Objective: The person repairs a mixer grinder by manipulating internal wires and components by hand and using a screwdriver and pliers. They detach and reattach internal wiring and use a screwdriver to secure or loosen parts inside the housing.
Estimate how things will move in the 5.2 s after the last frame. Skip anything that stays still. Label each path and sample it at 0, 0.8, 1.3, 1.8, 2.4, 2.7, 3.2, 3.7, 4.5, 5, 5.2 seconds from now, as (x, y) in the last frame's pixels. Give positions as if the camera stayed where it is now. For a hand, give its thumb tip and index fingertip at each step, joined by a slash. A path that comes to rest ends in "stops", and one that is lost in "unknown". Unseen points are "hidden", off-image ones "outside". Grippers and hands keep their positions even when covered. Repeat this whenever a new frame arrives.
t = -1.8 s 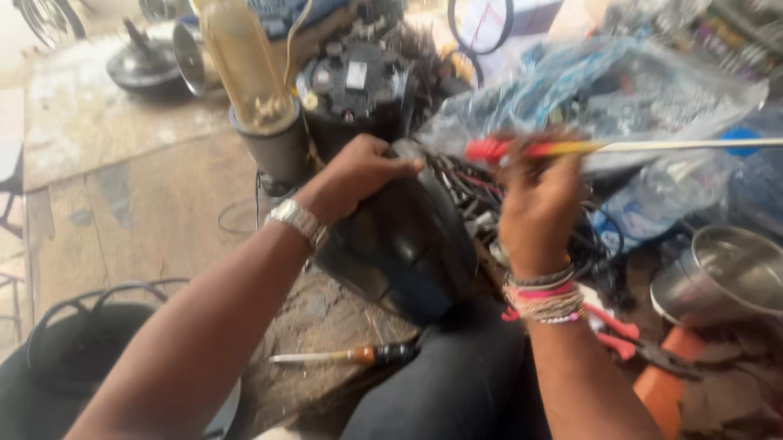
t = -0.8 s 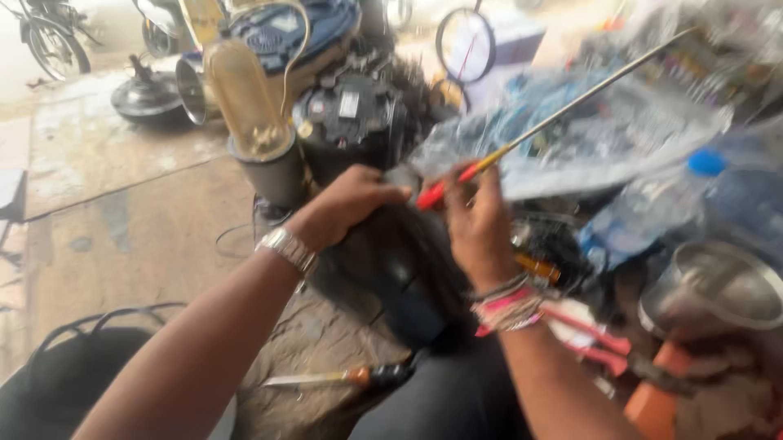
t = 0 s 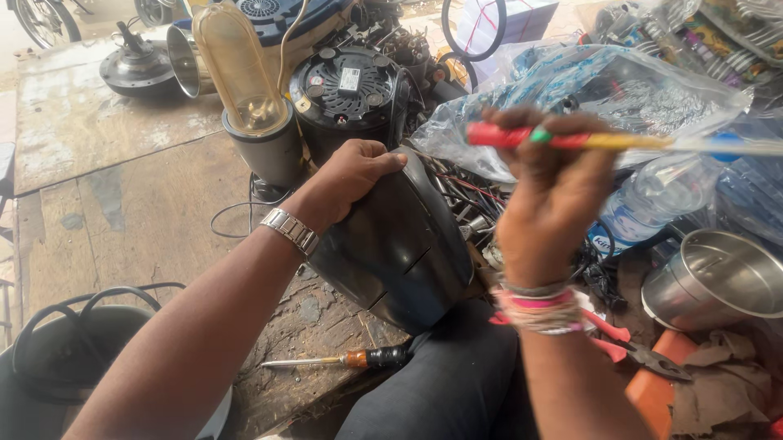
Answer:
black mixer grinder housing: (391, 244) (389, 247) (392, 250) (394, 249) (393, 251) (390, 245) (393, 249) (410, 264) stops
long red-handled screwdriver: (655, 143) (526, 127) (539, 76) (577, 88) (570, 102) (558, 128) (646, 262) (558, 263) hidden hidden hidden
left hand: (402, 156)/(402, 172) (398, 161)/(396, 176) (376, 134)/(391, 168) (402, 162)/(400, 177) (399, 166)/(393, 180) (388, 161)/(386, 178) (383, 157)/(395, 173) (419, 231)/(393, 233) (445, 288)/(420, 261) (424, 294)/(414, 254) (416, 304)/(404, 267)
right hand: (511, 143)/(507, 136) (468, 142)/(467, 137) (473, 116)/(481, 107) (489, 123)/(491, 113) (460, 137)/(466, 129) (478, 150)/(479, 144) (550, 271)/(552, 259) (561, 318)/(559, 293) (462, 290)/(449, 226) (446, 283)/(448, 256) (447, 297)/(456, 268)

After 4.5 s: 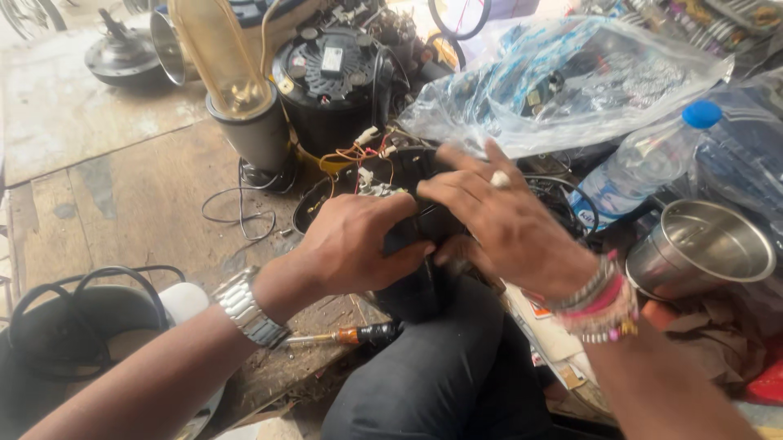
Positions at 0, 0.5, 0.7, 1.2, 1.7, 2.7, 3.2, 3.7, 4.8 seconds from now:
black mixer grinder housing: (391, 226) (396, 227) (392, 231) (379, 208) (384, 206) (363, 191) (370, 180) (366, 182) (382, 176)
black and orange screwdriver: (336, 336) (336, 336) (336, 336) (336, 336) (336, 336) (336, 336) (299, 333) (261, 286) (261, 286)
left hand: (426, 251)/(401, 226) (406, 258)/(395, 219) (399, 268)/(387, 233) (343, 298)/(369, 241) (403, 312)/(399, 271) (362, 276)/(355, 244) (354, 342)/(323, 298) (248, 182)/(267, 150) (403, 257)/(390, 228)
right hand: (444, 254)/(428, 189) (427, 247)/(428, 220) (428, 260)/(436, 231) (380, 302)/(391, 266) (348, 342)/(343, 325) (400, 237)/(387, 233) (389, 252)/(388, 240) (383, 255)/(385, 239) (417, 243)/(415, 219)

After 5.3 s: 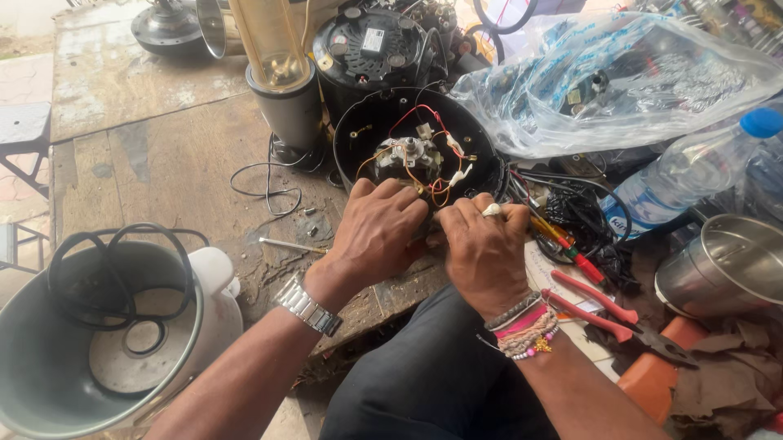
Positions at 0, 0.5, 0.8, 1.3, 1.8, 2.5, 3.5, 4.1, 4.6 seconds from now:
left hand: (431, 249)/(421, 218) (411, 232)/(416, 221) (410, 234)/(407, 229) (407, 252)/(402, 237) (458, 244)/(428, 238) (442, 244)/(422, 240) (412, 252)/(405, 235) (411, 253)/(394, 242) (409, 240)/(408, 224)
right hand: (454, 221)/(445, 225) (427, 247)/(441, 217) (415, 247)/(440, 218) (447, 243)/(442, 205) (491, 209)/(473, 202) (485, 218)/(467, 216) (445, 246)/(456, 194) (417, 258)/(443, 197) (451, 262)/(501, 214)

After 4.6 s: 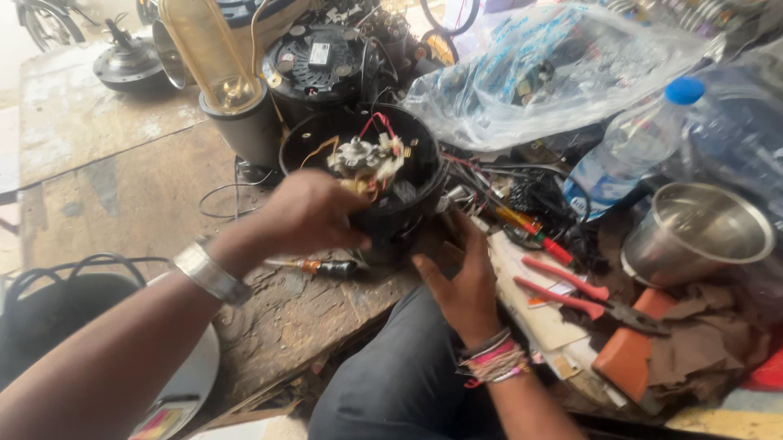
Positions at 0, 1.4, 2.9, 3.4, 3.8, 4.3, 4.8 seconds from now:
black mixer grinder housing: (367, 181) (381, 202) (360, 211) (364, 208) (365, 202) (361, 208) (362, 213)
left hand: (369, 240)/(366, 224) (355, 166)/(369, 166) (355, 104)/(338, 132) (358, 79)/(354, 111) (357, 86)/(352, 115) (363, 88)/(352, 121) (352, 99)/(342, 129)
right hand: (414, 257)/(458, 205) (381, 196)/(410, 137) (390, 173)/(389, 130) (399, 171)/(390, 122) (401, 198)/(396, 129) (405, 231)/(406, 109) (402, 150)/(399, 155)

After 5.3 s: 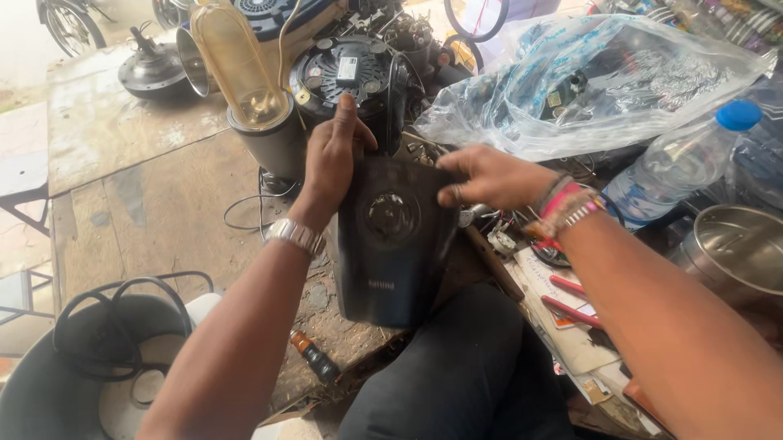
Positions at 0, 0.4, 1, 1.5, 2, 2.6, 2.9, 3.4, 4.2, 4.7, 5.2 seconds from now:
black mixer grinder housing: (391, 238) (396, 200) (407, 221) stops
black and orange screwdriver: (300, 341) (300, 341) (300, 341) (300, 341) (300, 341) (296, 337) (306, 303) (282, 310) stops
left hand: (341, 99)/(369, 148) (399, 272)/(384, 263) (403, 324)/(391, 284) (406, 306)/(392, 297) (407, 310)/(396, 297) (332, 354)/(303, 335) (325, 310)/(308, 313) (352, 306)/(360, 322) outside (485, 433)/(494, 439) (314, 270)/(304, 261)
right hand: (439, 205)/(439, 192) (469, 265)/(450, 252) (444, 309)/(447, 277) (453, 285)/(447, 281) (458, 287)/(448, 282) (455, 336)/(464, 314) (396, 425)/(390, 410) (397, 421)/(395, 406) stops

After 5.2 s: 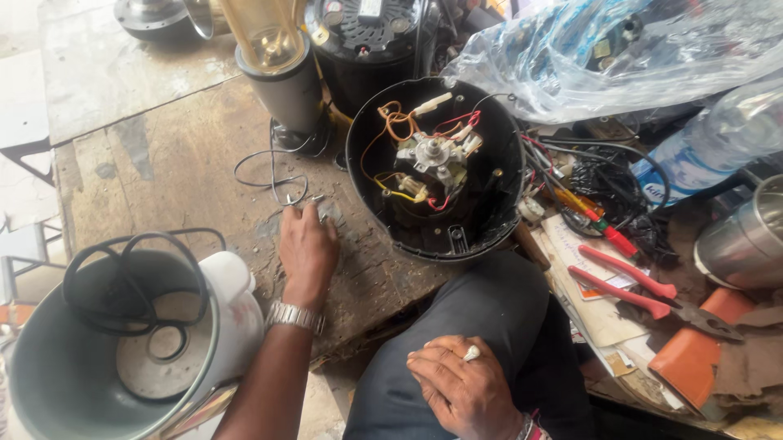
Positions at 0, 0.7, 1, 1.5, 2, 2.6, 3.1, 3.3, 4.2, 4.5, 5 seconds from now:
black mixer grinder housing: (436, 169) (436, 169) (436, 169) (436, 169) (436, 169) (436, 169) (436, 169) (436, 169) (426, 151) stops
red-handled pliers: (661, 299) (661, 299) (643, 300) (761, 267) (644, 242) (627, 218) (648, 175) (641, 55) (494, 98) (493, 101) (521, 84)
small metal screw: (323, 218) (322, 218) (341, 240) (394, 289) (449, 264) (458, 244) (471, 213) (514, 126) hidden hidden hidden
left hand: (325, 224)/(315, 215) (321, 222)/(317, 212) (331, 248)/(334, 237) (375, 290)/(386, 279) (424, 263)/(439, 271) (434, 247)/(449, 253) (439, 228)/(456, 226) (442, 204)/(429, 197) (433, 179)/(426, 168) stops
right hand: (413, 376)/(410, 361) (582, 305)/(587, 255) (591, 307)/(579, 266) (768, 225)/(774, 203) outside outside outside outside (511, 63)/(517, 31) (506, 74)/(510, 40) (550, 50)/outside

